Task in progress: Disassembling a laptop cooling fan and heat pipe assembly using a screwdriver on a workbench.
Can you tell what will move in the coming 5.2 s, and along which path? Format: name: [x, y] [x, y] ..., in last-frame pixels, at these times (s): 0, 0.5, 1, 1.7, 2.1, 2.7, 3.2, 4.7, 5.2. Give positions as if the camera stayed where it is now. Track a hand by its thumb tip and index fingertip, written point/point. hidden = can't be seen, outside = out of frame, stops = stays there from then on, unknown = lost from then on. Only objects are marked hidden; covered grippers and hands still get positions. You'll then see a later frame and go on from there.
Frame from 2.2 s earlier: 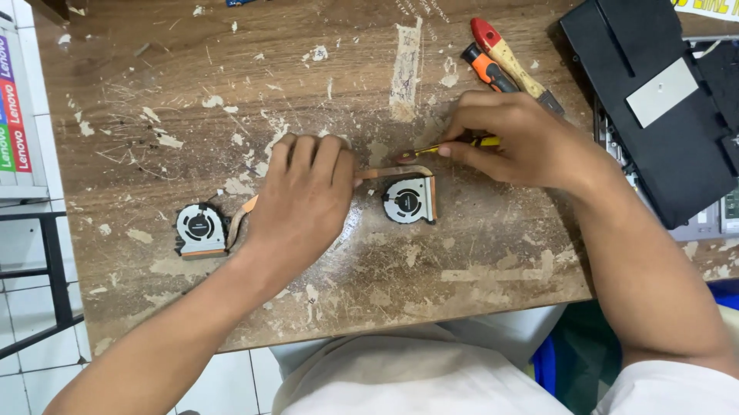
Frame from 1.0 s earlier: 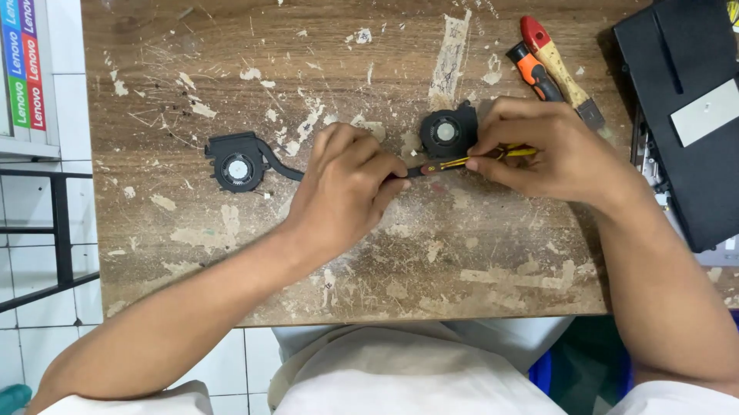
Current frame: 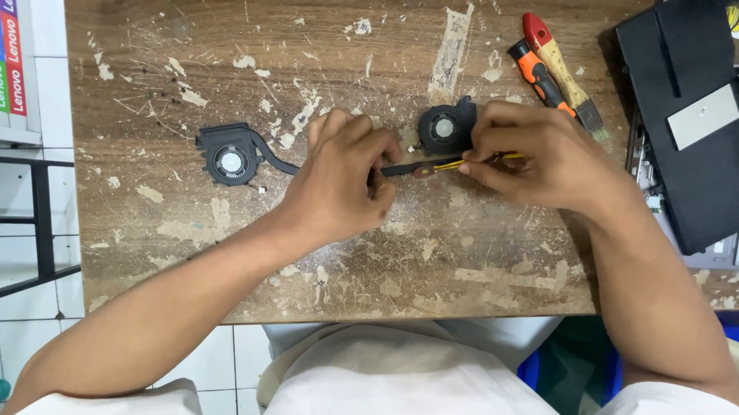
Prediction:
dual cooling fan and heat pipe assembly: [341, 174] [339, 175] [337, 172] [339, 172] [338, 176] [333, 198] stops
yellow and red toothbrush: [476, 161] [498, 152] [523, 139] [524, 117] [510, 126] [506, 122] [499, 134] stops
orange and black screwdriver: [543, 80] [543, 80] [543, 80] [543, 80] [543, 80] [543, 80] [560, 62] [519, 94] [499, 116]
left hand: [385, 182]/[394, 168] [406, 179]/[397, 169] [404, 181]/[394, 170] [408, 187]/[394, 168] [414, 188]/[393, 168] [428, 212]/[396, 192] [427, 229]/[431, 155] [431, 229]/[427, 202] [436, 216]/[433, 160]
right hand: [465, 167]/[482, 170] [490, 160]/[503, 158] [511, 149]/[525, 150] [513, 130]/[529, 135] [500, 134]/[514, 137] [496, 124]/[505, 119] [542, 94]/[565, 55] [491, 148]/[551, 73] [489, 165]/[541, 102]

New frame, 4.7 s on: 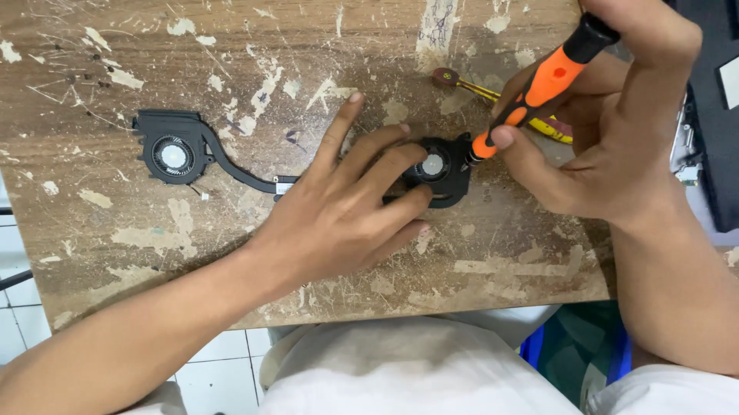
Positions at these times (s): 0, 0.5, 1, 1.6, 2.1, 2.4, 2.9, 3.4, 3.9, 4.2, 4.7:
dual cooling fan and heat pipe assembly: [306, 188] [305, 192] [301, 193] [308, 193] [310, 193] [284, 198] [294, 177] [299, 174] [303, 188] [306, 192] [309, 185]
orange and black screwdriver: [540, 90] [523, 128] [530, 112] [496, 123] [498, 124] [591, 71] [595, 71] [592, 79] [585, 86] [550, 114] [508, 122]
left hand: [425, 222]/[418, 194] [430, 208]/[424, 143] [415, 213]/[414, 138] [415, 230]/[415, 162] [417, 228]/[416, 163] [404, 192]/[422, 174] [401, 192]/[405, 221] [399, 183]/[406, 203] [433, 224]/[431, 184] [426, 214]/[426, 176] [422, 210]/[410, 169]
right hand: [494, 127]/[581, 26] [491, 151]/[564, 69] [497, 132]/[599, 42] [477, 141]/[560, 72] [484, 133]/[566, 74] [551, 80]/[574, 67] [561, 71]/[569, 80] [554, 81]/[564, 86] [547, 90]/[565, 97] [525, 120]/[593, 109] [479, 128]/[576, 65]

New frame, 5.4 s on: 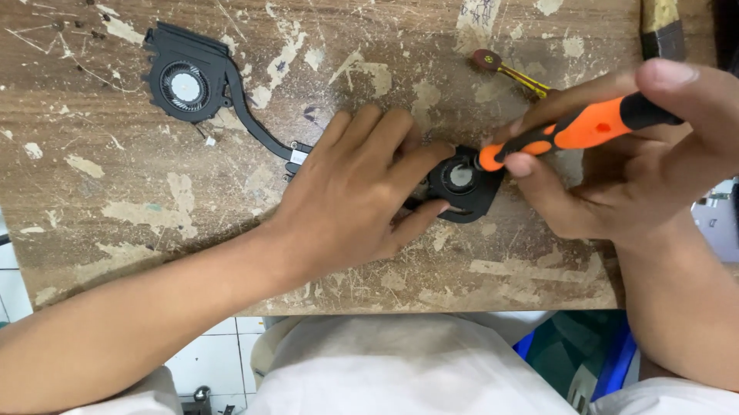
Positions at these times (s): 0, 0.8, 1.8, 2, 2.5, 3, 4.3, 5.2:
dual cooling fan and heat pipe assembly: [322, 168] [314, 167] [311, 169] [309, 170] [307, 169] [297, 197] [316, 204] [322, 192]
orange and black screwdriver: [572, 130] [513, 170] [462, 197] [459, 199] [449, 204] [461, 205] [465, 211] [468, 211]
left hand: [439, 199]/[438, 152] [419, 202]/[439, 146] [417, 207]/[439, 150] [414, 204]/[439, 150] [413, 206]/[439, 161] [433, 222]/[468, 150] [498, 272]/[515, 246] [487, 256]/[521, 232]
right hand: [510, 154]/[634, 88] [467, 180]/[514, 133] [439, 203]/[468, 172] [434, 200]/[470, 172] [464, 206]/[447, 206] [489, 198]/[465, 206] [457, 238]/[464, 180] [450, 222]/[454, 168]

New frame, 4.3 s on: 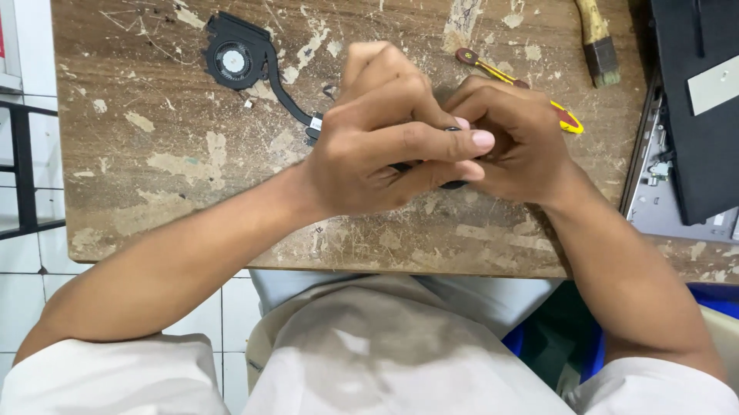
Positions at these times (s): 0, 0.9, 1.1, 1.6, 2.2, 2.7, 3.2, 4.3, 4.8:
orange and black screwdriver: [454, 138] [456, 141] [453, 137] [452, 129] [511, 79] [537, 41] [538, 36] [546, 19] [545, 40]
left hand: [477, 167]/[488, 142] [469, 147]/[491, 130] [465, 154]/[488, 121] [460, 153]/[470, 123] [439, 109]/[460, 44] [446, 125]/[439, 104] [443, 112]/[436, 105] [392, 15]/[393, 13] [391, 21]/[394, 17]
right hand: [447, 170]/[453, 133] [443, 165]/[445, 126] [456, 153]/[438, 135] [452, 151]/[438, 133] [489, 109]/[485, 83] [540, 46]/[539, 36] [538, 39]/[540, 39] [550, 13]/[562, 10] [526, 50]/[545, 33]

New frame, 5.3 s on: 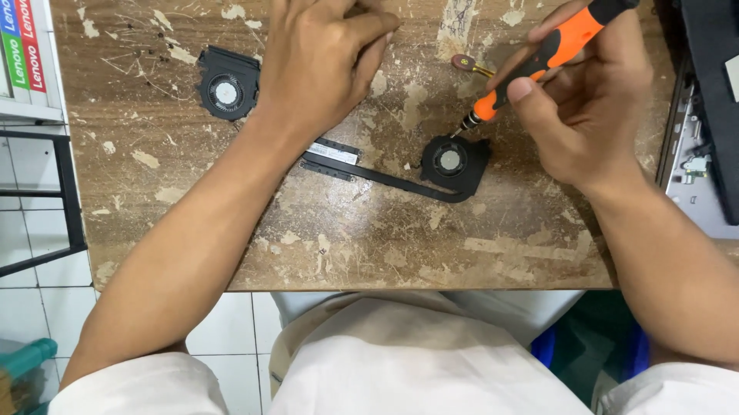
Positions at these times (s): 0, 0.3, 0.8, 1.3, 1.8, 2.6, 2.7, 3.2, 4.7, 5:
orange and black screwdriver: [543, 58] [547, 57] [550, 52] [538, 63] [541, 56] [527, 76] [528, 77] [527, 75] [529, 123] [521, 129]
left hand: [390, 33]/[395, 26] [381, 39]/[392, 25] [368, 34]/[380, 23] [396, 23]/[387, 22] [430, 5]/[429, 14] outside outside [398, 2]/outside [436, 101]/[455, 94] [441, 197]/[468, 130]
right hand: [518, 70]/[542, 40] [521, 67]/[545, 36] [522, 66]/[545, 34] [509, 71]/[534, 43] [512, 69]/[541, 40] [502, 89]/[525, 58] [502, 90]/[525, 57] [498, 92]/[519, 60] [508, 145]/[561, 65] [500, 153]/[523, 81]

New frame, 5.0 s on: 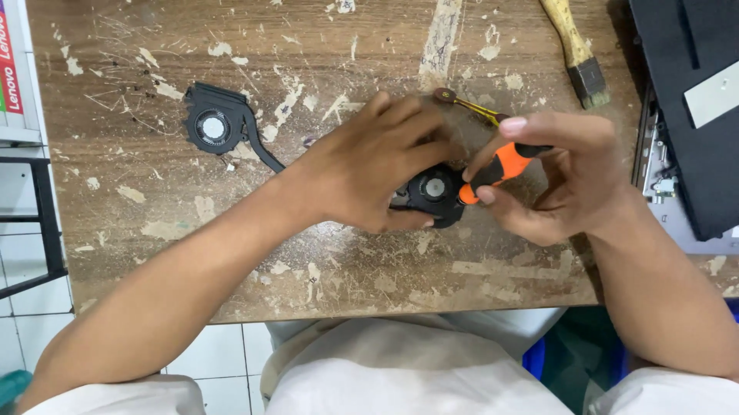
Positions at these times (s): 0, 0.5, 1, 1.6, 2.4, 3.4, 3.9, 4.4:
dual cooling fan and heat pipe assembly: [321, 189] [322, 189] [313, 186] [308, 188] stops
orange and black screwdriver: [500, 168] [498, 158] [498, 136] [487, 141] [478, 160] [483, 165] [472, 167] [474, 166]
left hand: [428, 226]/[451, 162] [433, 220]/[446, 157] [427, 202]/[424, 134] [421, 200]/[420, 127] [423, 199]/[420, 130] [425, 199]/[415, 126] [428, 198]/[417, 126] [418, 175]/[423, 125]
right hand: [482, 189]/[500, 127] [479, 175]/[501, 115] [478, 154]/[510, 93] [469, 160]/[512, 102] [460, 174]/[487, 136] [464, 177]/[506, 133] [458, 183]/[484, 150] [460, 185]/[485, 147]

